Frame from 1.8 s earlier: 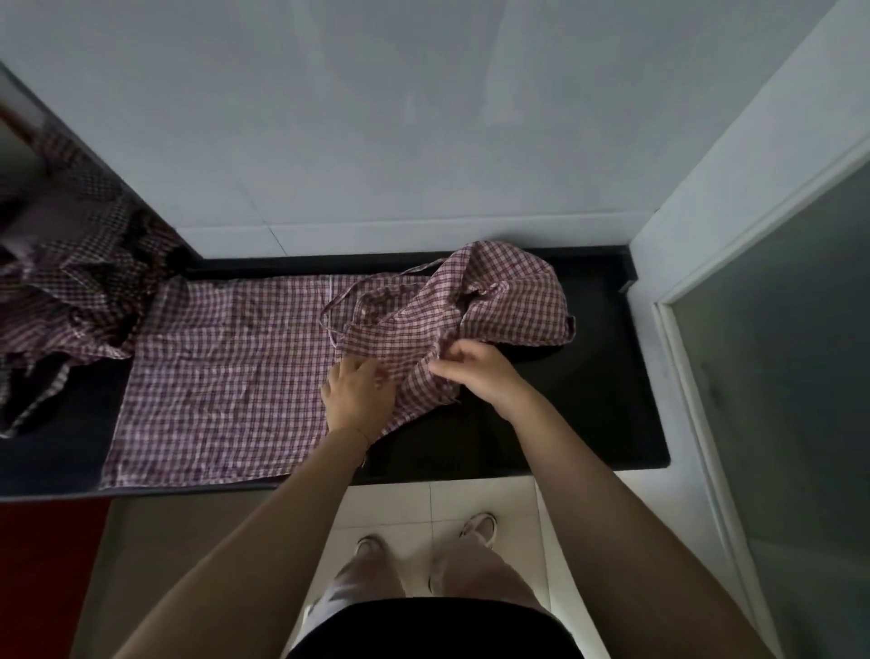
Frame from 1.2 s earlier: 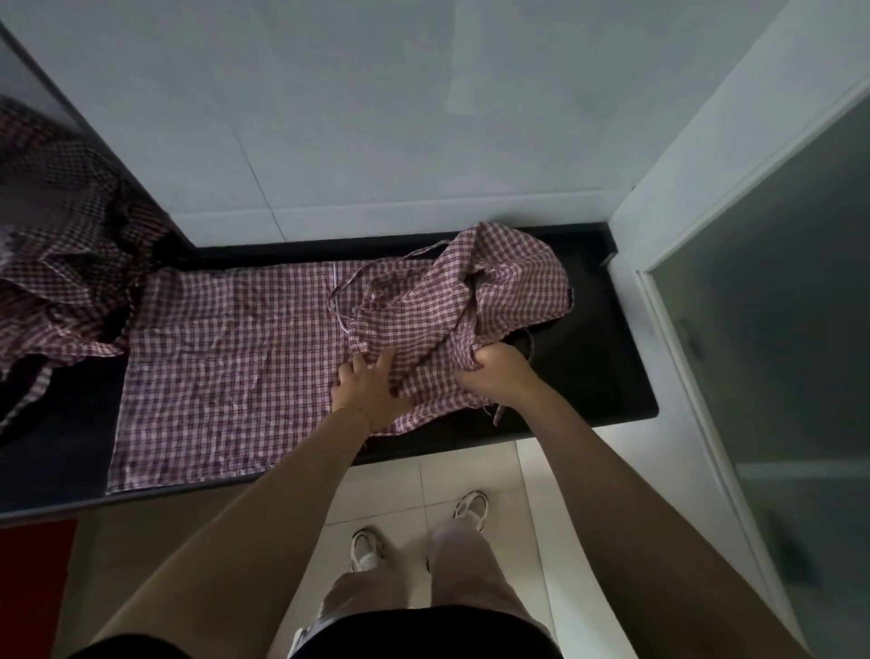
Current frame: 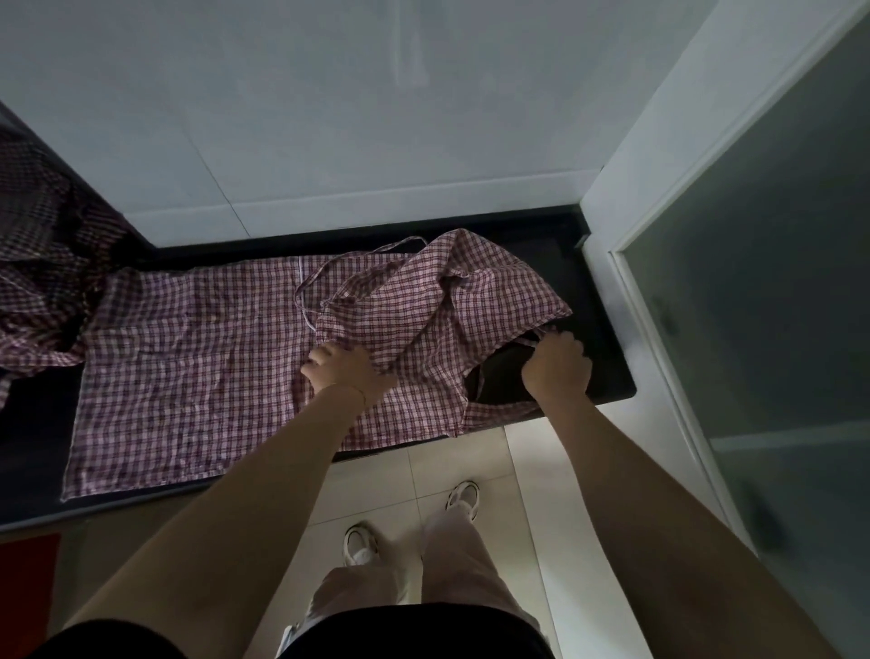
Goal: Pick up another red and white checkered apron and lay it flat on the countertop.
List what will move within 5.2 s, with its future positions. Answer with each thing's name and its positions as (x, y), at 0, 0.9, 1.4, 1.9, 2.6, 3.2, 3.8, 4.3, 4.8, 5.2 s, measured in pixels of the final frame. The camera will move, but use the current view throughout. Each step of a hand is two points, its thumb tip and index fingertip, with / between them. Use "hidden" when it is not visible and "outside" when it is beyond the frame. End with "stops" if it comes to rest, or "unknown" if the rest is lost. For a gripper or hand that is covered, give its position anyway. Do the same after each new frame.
red and white checkered apron: (310, 342) (329, 336) (354, 322) (333, 335) (332, 347) (328, 346) (327, 344) (324, 346) (327, 344) (321, 348)
left hand: (395, 382)/(352, 353) (408, 290)/(398, 267) (467, 266)/(445, 274) (388, 345)/(357, 348) (395, 382)/(395, 392) (380, 435)/(351, 356) (423, 404)/(406, 349) (431, 422)/(409, 356) (418, 429)/(414, 352) (408, 355)/(387, 352)
right hand: (536, 356)/(550, 343) (518, 251)/(519, 247) (554, 225)/(561, 211) (450, 280)/(450, 288) (477, 326)/(472, 350) (512, 386)/(512, 387) (477, 377)/(479, 387) (496, 427)/(503, 444) (541, 395)/(555, 392) (554, 348)/(559, 349)

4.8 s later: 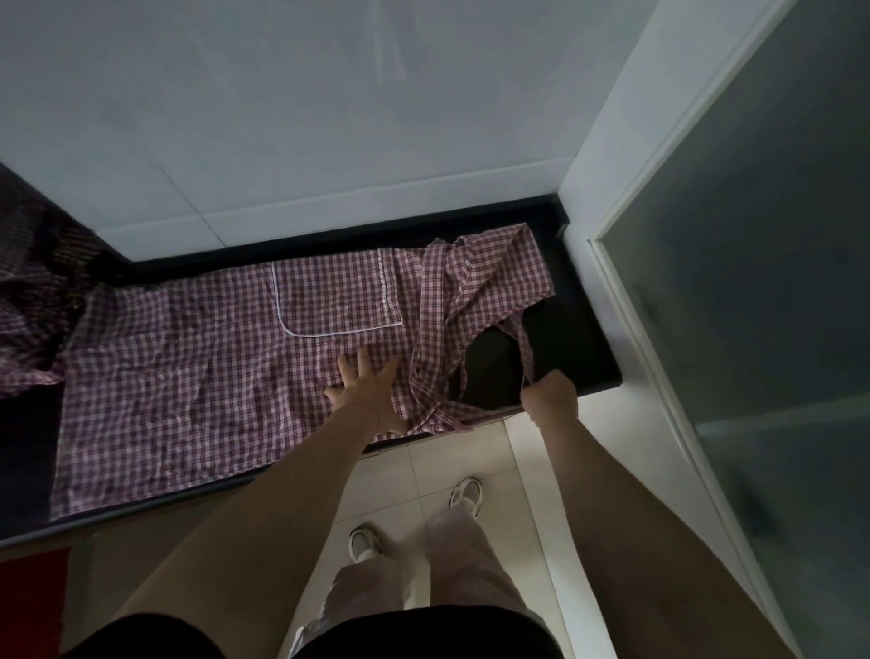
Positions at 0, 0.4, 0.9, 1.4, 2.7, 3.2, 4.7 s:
left hand: (400, 431)/(394, 353) (386, 356)/(367, 355) (404, 313)/(394, 291) (438, 275)/(435, 273) (398, 316)/(386, 294) (428, 357)/(403, 292) (459, 342)/(424, 310)
right hand: (524, 390)/(540, 386) (535, 342)/(540, 343) (540, 269)/(568, 259) (485, 303)/(480, 300) (547, 226)/(549, 223) (490, 281)/(493, 251) (504, 279)/(505, 281)

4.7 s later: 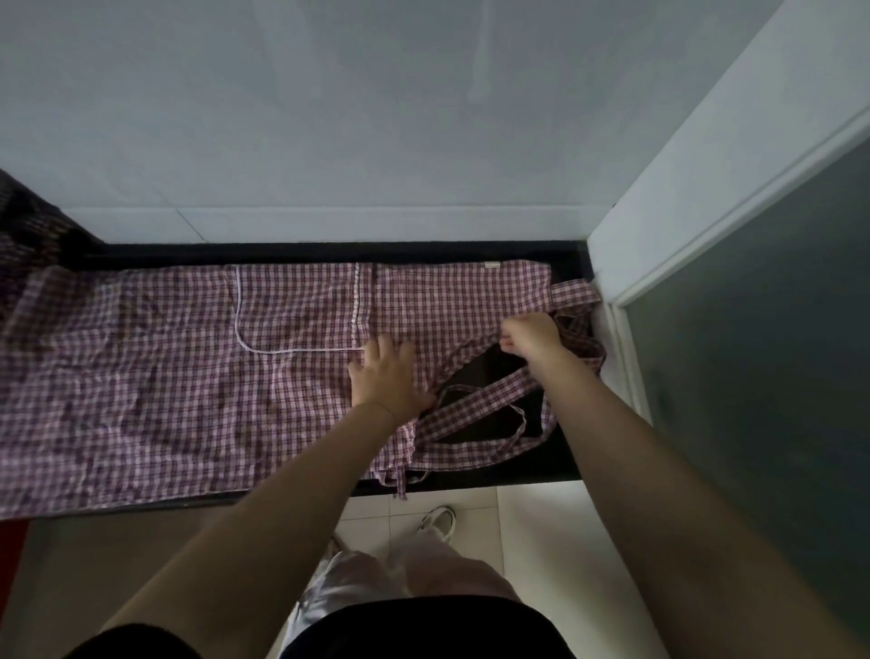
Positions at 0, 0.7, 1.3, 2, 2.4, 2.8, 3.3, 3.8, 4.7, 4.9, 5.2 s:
red and white checkered apron: (272, 370) (280, 373) (285, 381) (287, 381) (305, 369) (313, 364) (290, 368) (287, 376) (283, 384) stops
left hand: (437, 394)/(406, 349) (440, 405)/(427, 402) (441, 434)/(427, 423) (424, 374)/(398, 306) (421, 336)/(397, 288) (378, 370)/(336, 324) (382, 421)/(368, 356) (378, 474)/(390, 418) (373, 493)/(400, 446) (380, 496)/(400, 445) (385, 495)/(400, 445)
right hand: (503, 330)/(505, 330) (488, 315)/(487, 317) (503, 328)/(507, 320) (449, 338)/(455, 300) (499, 314)/(519, 267) (448, 342)/(468, 289) (443, 391)/(448, 386) (400, 489)/(440, 465) (462, 532)/(467, 522) (475, 622)/(487, 604) (462, 547)/(471, 539)

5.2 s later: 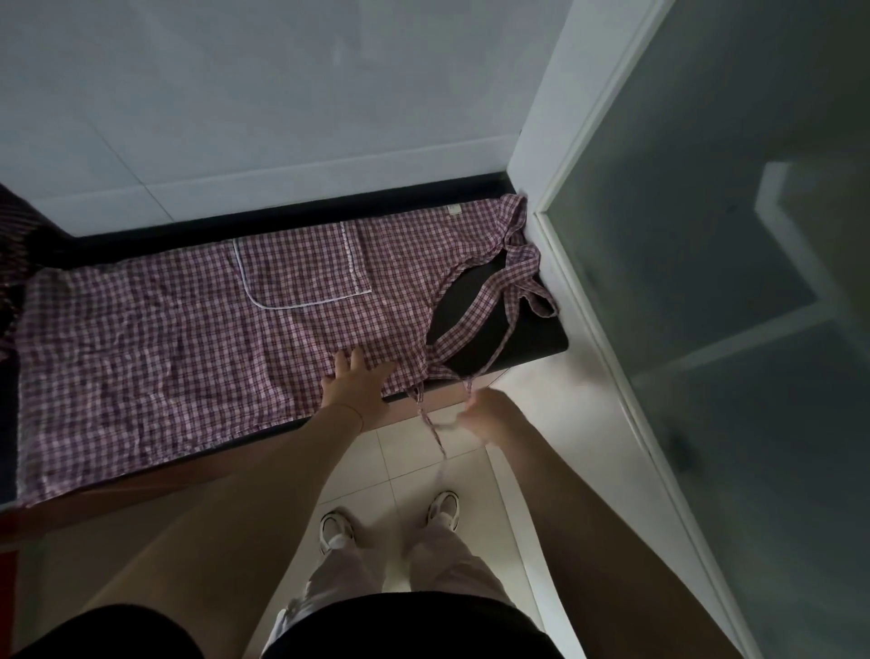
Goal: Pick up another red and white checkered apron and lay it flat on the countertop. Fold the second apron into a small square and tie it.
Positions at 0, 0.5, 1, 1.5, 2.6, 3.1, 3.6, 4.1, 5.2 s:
red and white checkered apron: (285, 326) (283, 322) (292, 318) (306, 316) (279, 337) (276, 336) (272, 329) (271, 316) (272, 285)
left hand: (391, 398)/(393, 359) (385, 370)/(374, 347) (412, 348)/(404, 319) (401, 343)/(393, 313) (198, 453)/(220, 394) (235, 422)/(224, 399) (278, 380)/(276, 373) (183, 375)/(190, 369) (181, 283)/(172, 271)
right hand: (463, 421)/(468, 416) (480, 338)/(481, 340) (474, 324)/(459, 295) (447, 302)/(444, 300) (342, 422)/(332, 393) (329, 365)/(331, 378) (329, 350)/(333, 364) (359, 320)/(365, 321) (321, 230)/(322, 236)

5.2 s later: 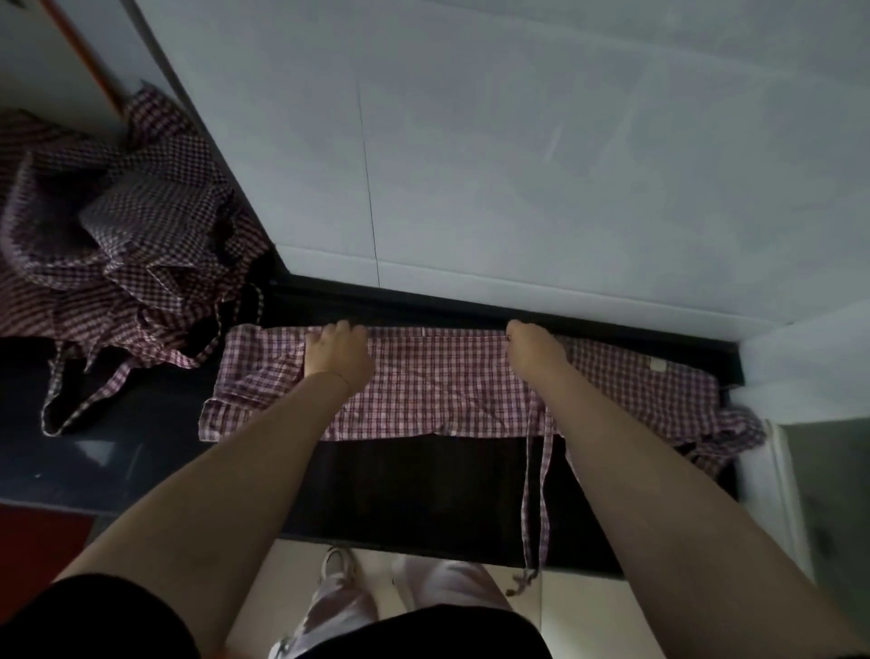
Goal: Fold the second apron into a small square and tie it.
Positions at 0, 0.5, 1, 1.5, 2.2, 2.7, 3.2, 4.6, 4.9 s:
red and white checkered apron: (442, 383) (476, 424) (488, 424) (469, 431) (478, 430) (456, 436) (449, 429) (437, 419) (442, 418)
left hand: (363, 352)/(356, 332) (415, 385)/(424, 363) (305, 392)/(303, 386) (290, 373)/(268, 387) (330, 373)/(339, 364) (339, 370)/(341, 362) (329, 361)/(325, 351) (516, 463)/(483, 382) (504, 464)/(483, 378)
right hand: (511, 343)/(509, 349) (497, 388)/(501, 371) (422, 389)/(429, 371) (386, 386)/(392, 367) (388, 386)/(399, 379) (430, 389)/(439, 385) (434, 378)/(441, 365) (564, 434)/(556, 402) (648, 422)/(657, 420)

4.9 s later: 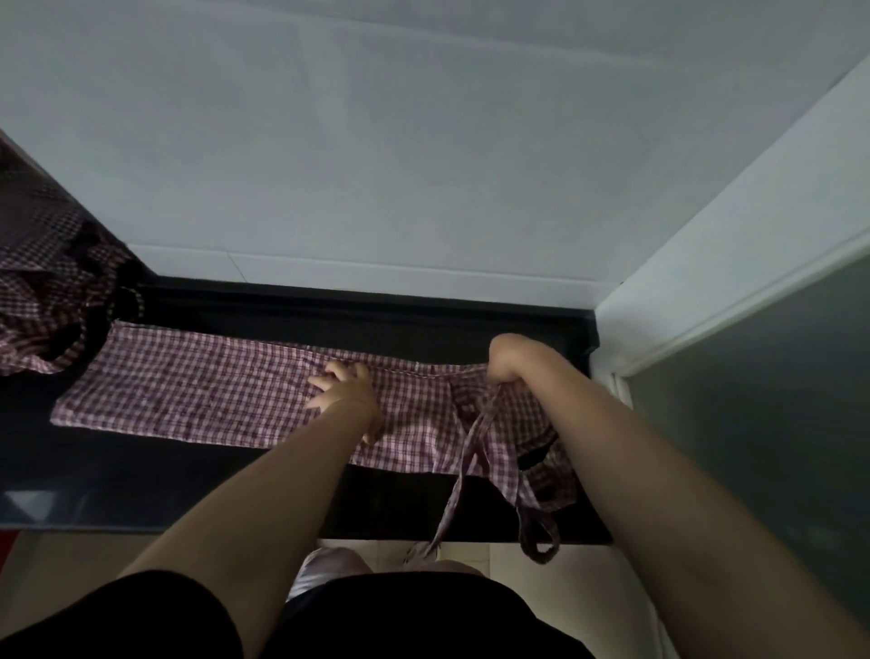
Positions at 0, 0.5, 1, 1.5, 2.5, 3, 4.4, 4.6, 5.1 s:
red and white checkered apron: (299, 397) (298, 404) (300, 419) (296, 417) (275, 406) (261, 403) (281, 403) stops
left hand: (372, 440)/(353, 361) (375, 381)/(360, 353) (383, 391)/(380, 367) (377, 373)/(368, 371) (397, 458)/(378, 372) (391, 447)/(359, 362) (419, 447)/(391, 362) (435, 450)/(393, 363) (434, 451)/(392, 364)
right hand: (497, 383)/(505, 381) (487, 344)/(493, 349) (462, 424)/(490, 384) (463, 387)/(466, 373) (547, 362)/(551, 352) (565, 415)/(575, 404) (512, 377)/(516, 353) (527, 399)/(532, 371) (517, 403)/(537, 393)

